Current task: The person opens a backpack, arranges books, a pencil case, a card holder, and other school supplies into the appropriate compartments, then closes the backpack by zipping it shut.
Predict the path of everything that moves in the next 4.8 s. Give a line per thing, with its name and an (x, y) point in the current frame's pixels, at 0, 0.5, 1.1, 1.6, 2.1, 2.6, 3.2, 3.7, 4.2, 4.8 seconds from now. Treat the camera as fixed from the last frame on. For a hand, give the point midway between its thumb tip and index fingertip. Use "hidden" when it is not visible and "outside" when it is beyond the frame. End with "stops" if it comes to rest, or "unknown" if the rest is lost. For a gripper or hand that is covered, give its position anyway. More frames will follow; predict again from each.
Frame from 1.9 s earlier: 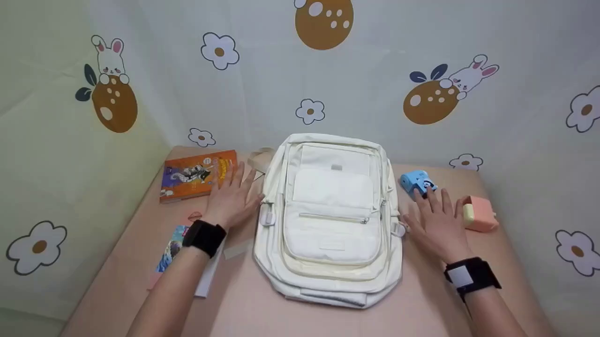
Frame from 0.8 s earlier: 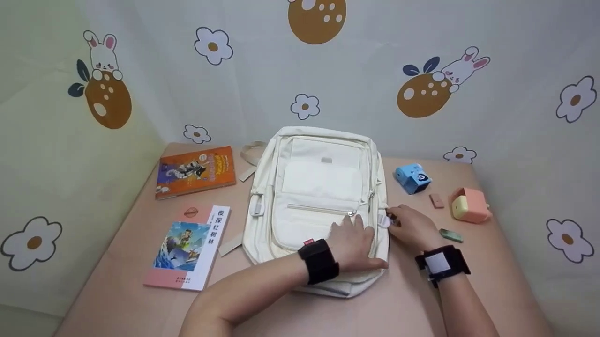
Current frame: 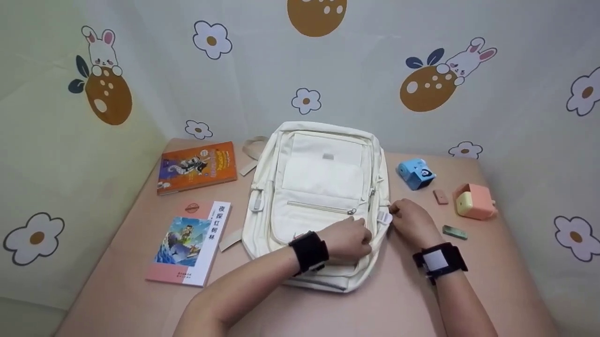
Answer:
left hand: (360, 251) (360, 246) (357, 240) (354, 233) (352, 234) (353, 235) (356, 240) (359, 244) (359, 247) (362, 255)
right hand: (387, 217) (386, 214) (388, 214) (382, 215) (389, 215) (390, 216) (394, 224) (393, 226) (389, 226) (389, 241)

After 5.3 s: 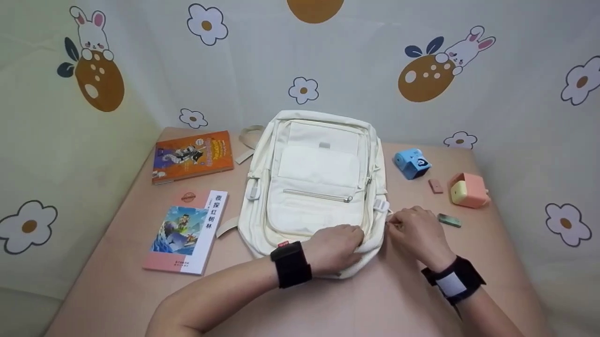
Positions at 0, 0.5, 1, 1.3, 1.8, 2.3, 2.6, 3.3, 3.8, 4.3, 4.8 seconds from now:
left hand: (355, 253) (351, 241) (351, 244) (337, 253) (323, 239) (327, 234) (326, 235) (291, 240) (295, 228) stops
right hand: (386, 228) (389, 237) (381, 253) (383, 254) (387, 259) (364, 259) (350, 256) (350, 256) (352, 256) (325, 250) (319, 247)

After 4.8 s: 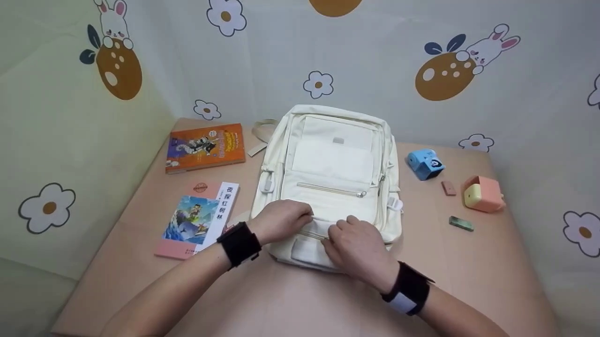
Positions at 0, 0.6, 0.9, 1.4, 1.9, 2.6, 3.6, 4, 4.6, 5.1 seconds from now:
left hand: (307, 223) (308, 223) (308, 224) (308, 225) (332, 254) (318, 253) (279, 241) (285, 247) (284, 243) (268, 235)
right hand: (329, 243) (366, 248) (363, 245) (351, 239) (349, 234) (349, 234) (350, 235) (343, 239) (316, 235) (324, 231)

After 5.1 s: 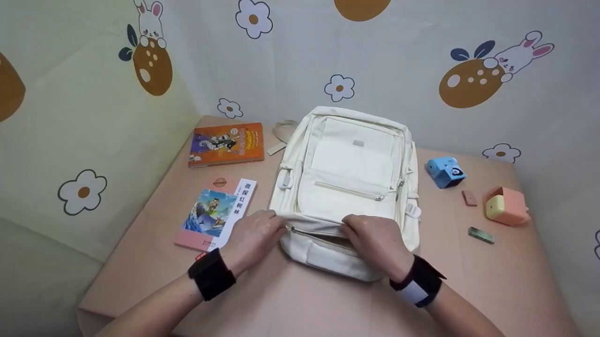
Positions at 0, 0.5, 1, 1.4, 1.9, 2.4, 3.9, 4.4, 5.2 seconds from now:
left hand: (282, 232) (273, 225) (274, 233) (272, 231) (266, 223) (264, 197) (289, 190) (298, 192) (300, 173)
right hand: (338, 232) (341, 238) (334, 240) (313, 244) (321, 239) (316, 240) (318, 231) (323, 224) (411, 199)

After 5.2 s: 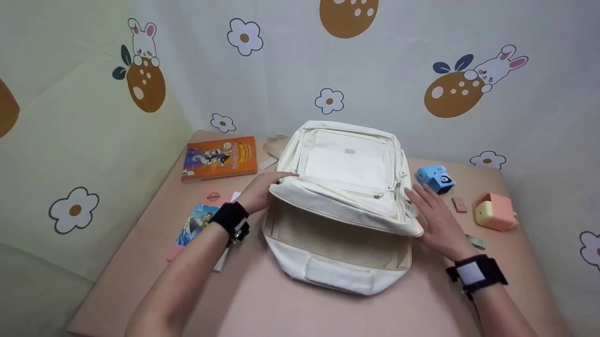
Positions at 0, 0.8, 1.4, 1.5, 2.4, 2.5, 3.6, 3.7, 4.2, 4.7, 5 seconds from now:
pink and white illustrated book: (204, 223) (204, 223) (204, 223) (204, 223) (204, 223) (204, 223) (209, 231) (209, 231) (210, 230) (213, 223) (230, 229)
left hand: (292, 185) (295, 161) (294, 168) (293, 169) (291, 169) (290, 168) (203, 212) (204, 213) (202, 211) (211, 205) (230, 204)
right hand: (403, 207) (396, 196) (392, 192) (392, 191) (392, 183) stops

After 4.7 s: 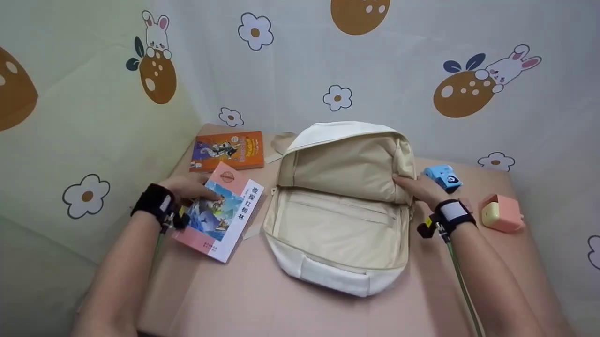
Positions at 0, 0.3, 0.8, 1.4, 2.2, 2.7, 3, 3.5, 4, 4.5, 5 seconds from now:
pink and white illustrated book: (219, 212) (235, 216) (326, 235) (339, 235) (334, 224) (334, 226) (334, 226) (338, 217) (349, 205) (351, 205) (344, 203)
left hand: (217, 197) (236, 196) (322, 215) (334, 221) (324, 211) (314, 237) (316, 249) (322, 236) (330, 207) (335, 216) (278, 164)

